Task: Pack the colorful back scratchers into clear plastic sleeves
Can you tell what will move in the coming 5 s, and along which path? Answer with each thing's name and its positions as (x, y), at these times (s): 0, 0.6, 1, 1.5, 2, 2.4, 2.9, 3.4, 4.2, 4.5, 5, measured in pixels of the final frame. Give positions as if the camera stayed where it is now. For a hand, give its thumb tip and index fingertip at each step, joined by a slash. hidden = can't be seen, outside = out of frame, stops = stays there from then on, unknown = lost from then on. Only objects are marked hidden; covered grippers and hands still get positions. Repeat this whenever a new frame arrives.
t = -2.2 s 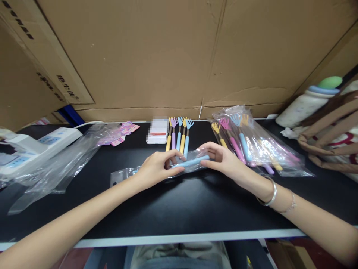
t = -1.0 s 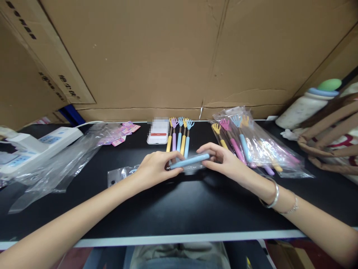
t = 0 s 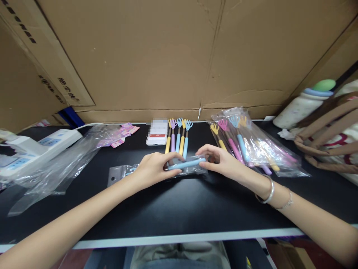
blue back scratcher in a clear sleeve: (169, 167) (169, 168) (167, 172) (167, 175) (166, 176) (167, 175) (168, 178) (169, 174) (257, 113) (265, 125) (255, 135)
left hand: (179, 170)/(181, 162) (179, 166)/(181, 163) (179, 166)/(179, 167) (180, 167)/(180, 168) (179, 168)/(180, 168) (179, 167)/(180, 166) (179, 170)/(182, 169) (178, 160)/(181, 161) (185, 180)/(184, 184) stops
right hand: (198, 164)/(197, 158) (197, 163)/(199, 160) (196, 164)/(197, 160) (197, 166)/(195, 160) (196, 170)/(192, 164) (197, 175)/(191, 165) (194, 185)/(187, 174) (193, 182)/(186, 167) (278, 137)/(279, 125) (285, 144)/(283, 140) (275, 150)/(269, 143)

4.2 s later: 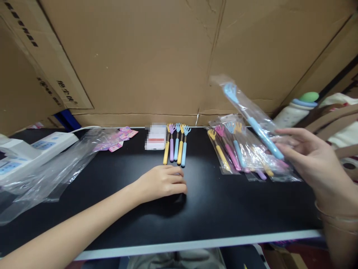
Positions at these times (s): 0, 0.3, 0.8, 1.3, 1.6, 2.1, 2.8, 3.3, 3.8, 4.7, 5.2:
blue back scratcher in a clear sleeve: (252, 121) (259, 132) (249, 141) stops
left hand: (185, 185)/(183, 189) (185, 186)/(185, 190) (185, 186)/(185, 190) (184, 184)/(185, 189) (183, 183)/(186, 188) (183, 183)/(187, 188) (183, 183)/(186, 189) (181, 182)/(183, 190) (181, 183)/(184, 189) (181, 182)/(180, 187) (141, 137)/(143, 137)
right hand: (271, 143)/(271, 133) (277, 150)/(276, 146) (268, 155)/(263, 149) (208, 171)/(201, 171) (195, 181)/(194, 183) (197, 178)/(195, 182) (201, 177)/(197, 183) (201, 178)/(198, 184) stops

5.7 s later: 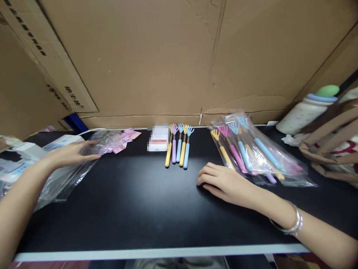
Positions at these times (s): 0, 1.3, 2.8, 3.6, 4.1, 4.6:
empty clear plastic sleeve: hidden (157, 167) (180, 159) (185, 154) stops
left hand: (102, 151)/(98, 144) (179, 167)/(181, 165) (167, 159)/(165, 161) (155, 156)/(154, 157) (156, 152)/(150, 154) (155, 151)/(156, 151)
right hand: (206, 183)/(200, 187) (209, 171)/(200, 170) (219, 152)/(221, 155) (226, 146)/(226, 148) (223, 147)/(224, 148) (223, 147)/(223, 149)

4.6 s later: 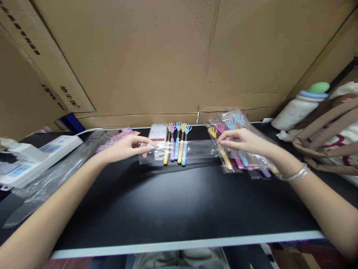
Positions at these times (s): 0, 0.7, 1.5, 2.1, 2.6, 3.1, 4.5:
empty clear plastic sleeve: (182, 152) (180, 152) (177, 155) (174, 154) (170, 153) (170, 152) (201, 139)
left hand: (153, 149)/(154, 149) (150, 149)/(153, 148) (146, 151)/(148, 155) (143, 149)/(146, 152) unknown
right hand: (220, 143)/(220, 145) (221, 145)/(222, 147) (219, 148)/(222, 151) (219, 149)/(223, 153) (222, 155)/(215, 152) (221, 151)/(216, 149) (204, 152)/(201, 148)

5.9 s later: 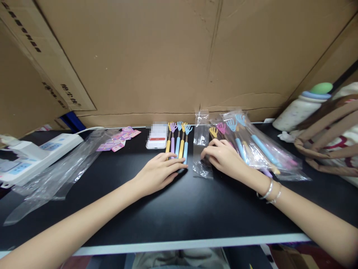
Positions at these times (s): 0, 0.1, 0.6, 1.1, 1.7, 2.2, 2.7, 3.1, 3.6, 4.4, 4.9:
empty clear plastic sleeve: (202, 144) (202, 144) (202, 144) (202, 153) (204, 152) (204, 152) (206, 154) (209, 161) (204, 169) (157, 182) (159, 188)
blue back scratcher: (186, 143) (186, 145) (187, 153) (189, 162) (192, 168) (206, 144) (209, 136) (212, 135) (221, 127) (211, 135) (211, 135)
yellow back scratcher: (182, 140) (182, 140) (182, 140) (182, 140) (182, 140) (182, 140) (182, 140) (182, 140) (183, 151) (181, 151) (183, 148)
left hand: (178, 172)/(187, 168) (179, 174)/(187, 171) (181, 178)/(186, 178) (186, 197)/(188, 199) (188, 200)/(199, 206) (185, 183)/(193, 184) (199, 168)/(207, 166) (213, 174)/(215, 177) (212, 200)/(214, 197) (171, 169)/(178, 166) (180, 176)/(184, 161)
right hand: (209, 154)/(203, 158) (209, 154)/(203, 158) (207, 156)/(202, 161) (204, 159)/(196, 160) (194, 175)/(193, 178) (210, 152)/(205, 152) (213, 142)/(209, 140) (215, 140)/(211, 138) (225, 133)/(220, 131) (212, 146)/(208, 147) (211, 147)/(207, 147)

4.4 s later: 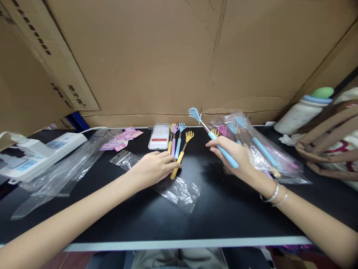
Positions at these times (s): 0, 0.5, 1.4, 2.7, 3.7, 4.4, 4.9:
empty clear plastic sleeve: (158, 182) (160, 188) (159, 185) (135, 171) (135, 170) (158, 170) (157, 171)
blue back scratcher: (212, 137) (212, 137) (213, 140) (212, 142) (200, 153) stops
yellow back scratcher: (182, 152) (185, 149) (183, 142) stops
left hand: (172, 169)/(179, 167) (181, 177)/(186, 162) (188, 225)/(202, 192) (175, 177)/(176, 177) (172, 173)/(174, 176) (189, 190)/(189, 173) (189, 188)/(189, 173)
right hand: (213, 148)/(209, 148) (212, 149)/(209, 149) (220, 138)/(210, 144) (210, 148)/(207, 143) (204, 162)/(197, 158) (195, 177)/(195, 181) (197, 176)/(196, 179)

